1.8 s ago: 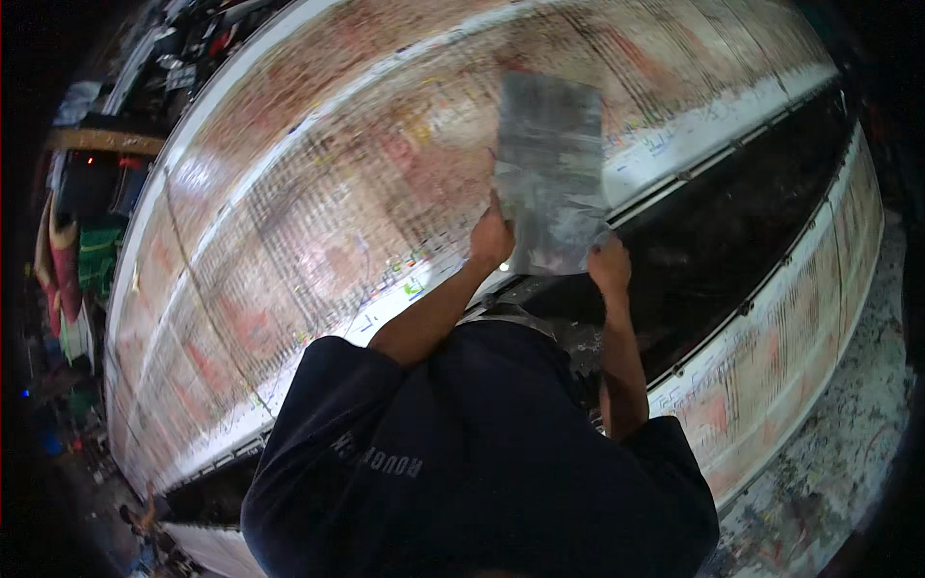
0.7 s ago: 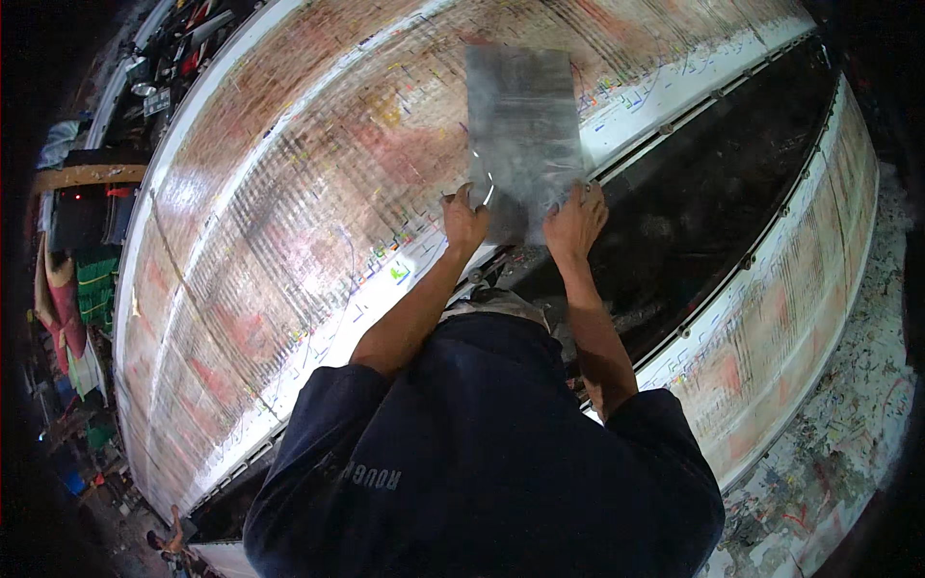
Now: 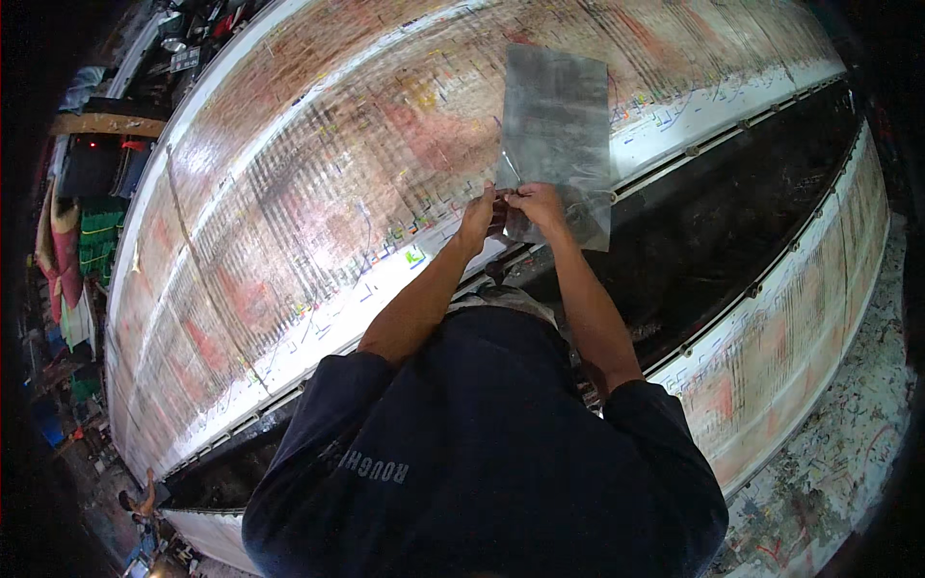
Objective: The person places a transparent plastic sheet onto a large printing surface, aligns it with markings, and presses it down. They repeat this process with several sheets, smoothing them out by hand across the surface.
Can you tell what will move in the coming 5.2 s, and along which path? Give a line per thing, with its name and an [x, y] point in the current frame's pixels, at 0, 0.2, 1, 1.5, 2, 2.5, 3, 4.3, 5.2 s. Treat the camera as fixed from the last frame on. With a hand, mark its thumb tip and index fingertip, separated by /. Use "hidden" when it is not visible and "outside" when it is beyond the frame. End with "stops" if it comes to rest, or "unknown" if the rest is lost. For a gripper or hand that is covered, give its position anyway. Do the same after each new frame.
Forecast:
left hand: [487, 181]/[510, 195] [489, 181]/[509, 195] [500, 182]/[512, 198] [508, 189]/[514, 203] [504, 204]/[508, 223] [507, 207]/[510, 220] [516, 209]/[516, 221] [515, 220]/[513, 224] [497, 220]/[496, 224]
right hand: [506, 199]/[517, 195] [506, 199]/[516, 198] [505, 174]/[523, 183] [516, 178]/[524, 185] [510, 230]/[516, 230] [509, 227]/[516, 229] [522, 225]/[521, 224] [520, 227]/[520, 231] [549, 167]/[555, 172]

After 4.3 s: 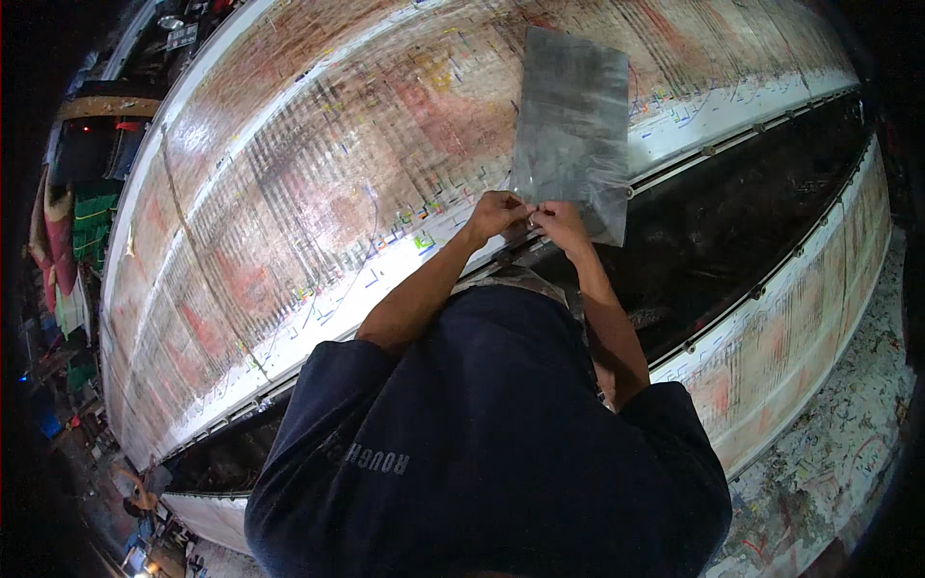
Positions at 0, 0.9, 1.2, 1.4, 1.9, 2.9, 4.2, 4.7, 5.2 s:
stack of translucent plastic sheets: [572, 134] [569, 129] [549, 126] [581, 133] [573, 139] stops
clear plastic sheet: hidden [560, 181] [577, 111] [685, 62] [535, 97] [325, 221] [329, 237] [326, 240] [335, 229]
left hand: [527, 207]/[524, 211] [508, 206]/[506, 210] [506, 204]/[497, 202] [517, 208]/[506, 202] [502, 119]/[517, 125] [302, 264]/[301, 263] [309, 285]/[303, 296] [308, 285]/[299, 287] [325, 227]/[303, 208]
right hand: [532, 215]/[532, 219] [564, 155]/[569, 160] [641, 57]/[648, 58] outside [562, 8]/outside [380, 242]/[384, 240] [382, 253]/[396, 243] stops

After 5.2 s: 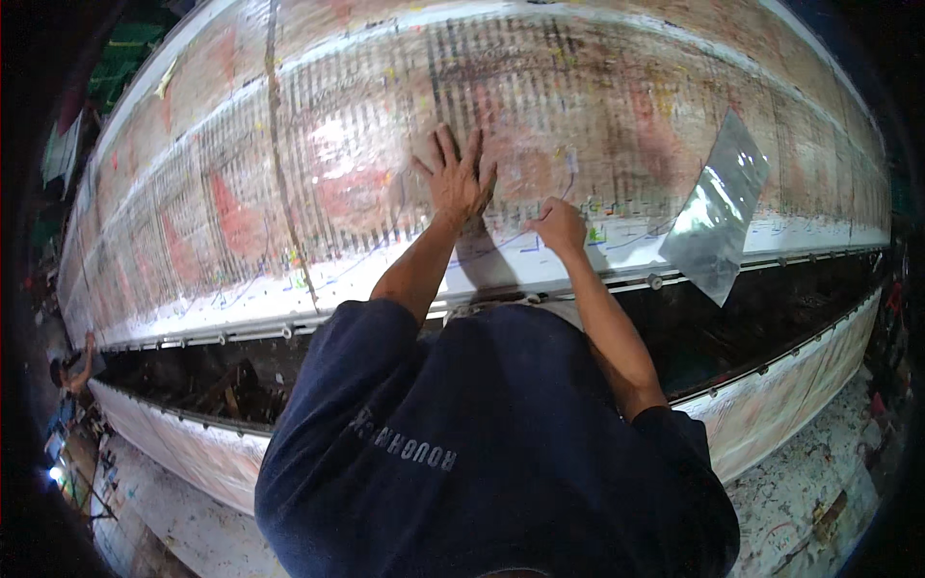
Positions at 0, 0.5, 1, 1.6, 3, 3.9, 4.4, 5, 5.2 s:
stack of translucent plastic sheets: [720, 210] [714, 198] [738, 196] [780, 187] [777, 196] stops
clear plastic sheet: [499, 171] [519, 139] hidden hidden hidden hidden hidden hidden hidden
clear plastic sheet: hidden hidden hidden hidden [785, 194] [588, 163] [593, 168] stops
left hand: [494, 163]/[477, 130] [522, 178]/[501, 147] [712, 216]/[696, 197] [757, 203]/[760, 176] [792, 180]/[795, 166] [546, 199]/[535, 198] stops
right hand: [531, 223]/[547, 221] [712, 273]/[735, 285] [774, 245]/[773, 236] [794, 246]/[800, 238] [821, 252]/[793, 232] [637, 189]/[639, 187] stops

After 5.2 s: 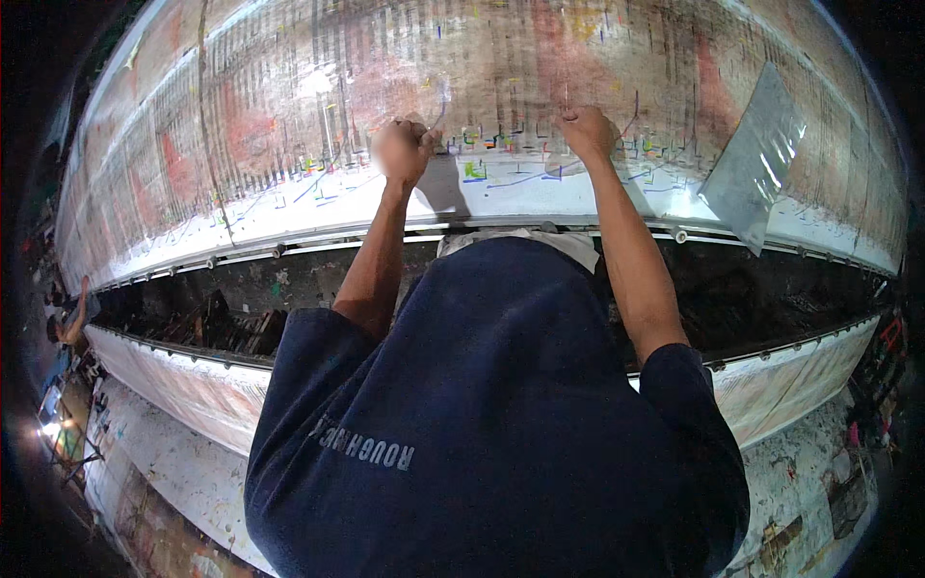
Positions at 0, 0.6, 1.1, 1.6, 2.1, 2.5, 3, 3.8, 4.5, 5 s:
stack of translucent plastic sheets: [754, 158] [754, 158] [754, 158] [758, 150] [847, 196] [811, 177] [809, 170] [805, 166] [801, 167] [800, 171]
clear plastic sheet: [496, 98] [504, 99] [537, 90] hidden hidden hidden hidden hidden hidden hidden
left hand: [436, 135]/[422, 137] [453, 130]/[447, 114] [527, 76]/[501, 33] [696, 166]/[678, 134] [801, 178]/[797, 144] [766, 169]/[772, 143] [758, 181]/[763, 158] [756, 184]/[753, 166] [745, 180]/[742, 169] [744, 180]/[742, 166]
right hand: [551, 120]/[565, 122] [555, 119]/[567, 119] [685, 188]/[698, 180] [748, 231]/[745, 225] [851, 252]/[858, 233] [785, 233]/[788, 226] [769, 170]/[765, 168] [754, 159]/[752, 163] [781, 208]/[790, 216] [779, 207]/[793, 213]

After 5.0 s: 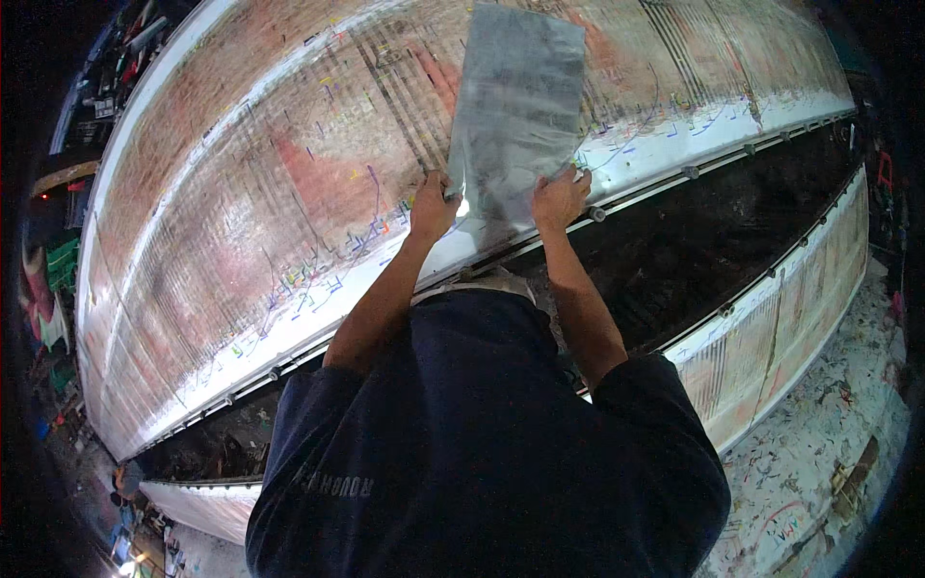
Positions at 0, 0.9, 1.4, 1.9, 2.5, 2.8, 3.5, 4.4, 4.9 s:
clear plastic sheet: hidden hidden hidden hidden hidden hidden hidden [542, 83] [475, 68]
left hand: [458, 196]/[446, 183] [451, 201]/[446, 195] [483, 229]/[459, 175] [480, 222]/[452, 182] [489, 221]/[464, 179] [490, 220]/[462, 179] [487, 222]/[462, 179] [493, 218]/[472, 168] [463, 144]/[444, 132]
right hand: [544, 179]/[574, 167] [534, 193]/[540, 174] [548, 184]/[544, 177] [554, 186]/[563, 175] [518, 221]/[524, 201] [512, 222]/[518, 203] [513, 214]/[517, 205] [584, 28]/[584, 19] unknown

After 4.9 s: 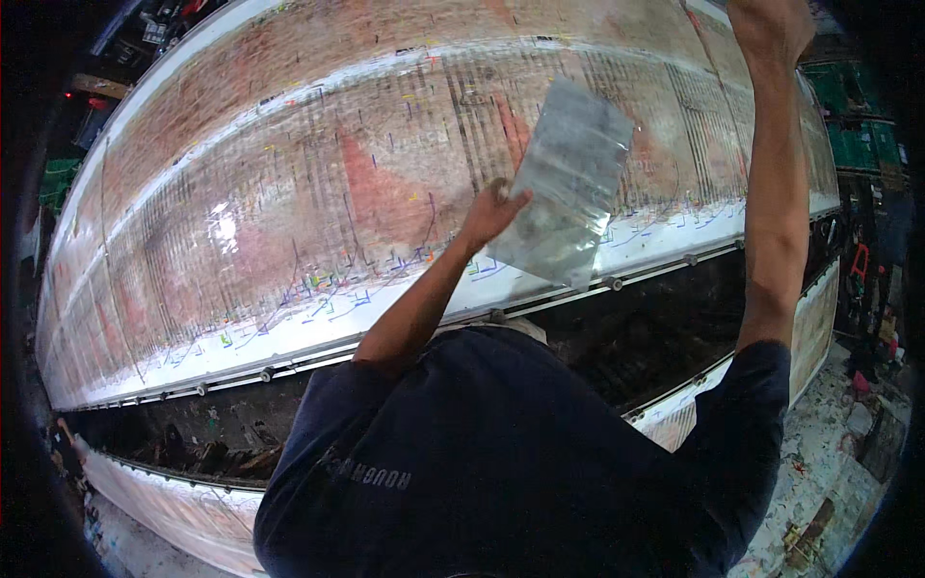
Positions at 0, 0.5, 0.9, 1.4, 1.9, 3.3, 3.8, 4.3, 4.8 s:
clear plastic sheet: [577, 141] [513, 76] [334, 202] [324, 238] [325, 240] [324, 247] [325, 248] [316, 240] [331, 235]
left hand: [530, 198]/[509, 182] [244, 36]/outside [327, 194]/[325, 176] [293, 230]/[292, 222] [282, 244]/[276, 244] [277, 246]/[273, 252] [278, 247]/[273, 253] [315, 210]/[301, 187] [336, 240]/[311, 220]

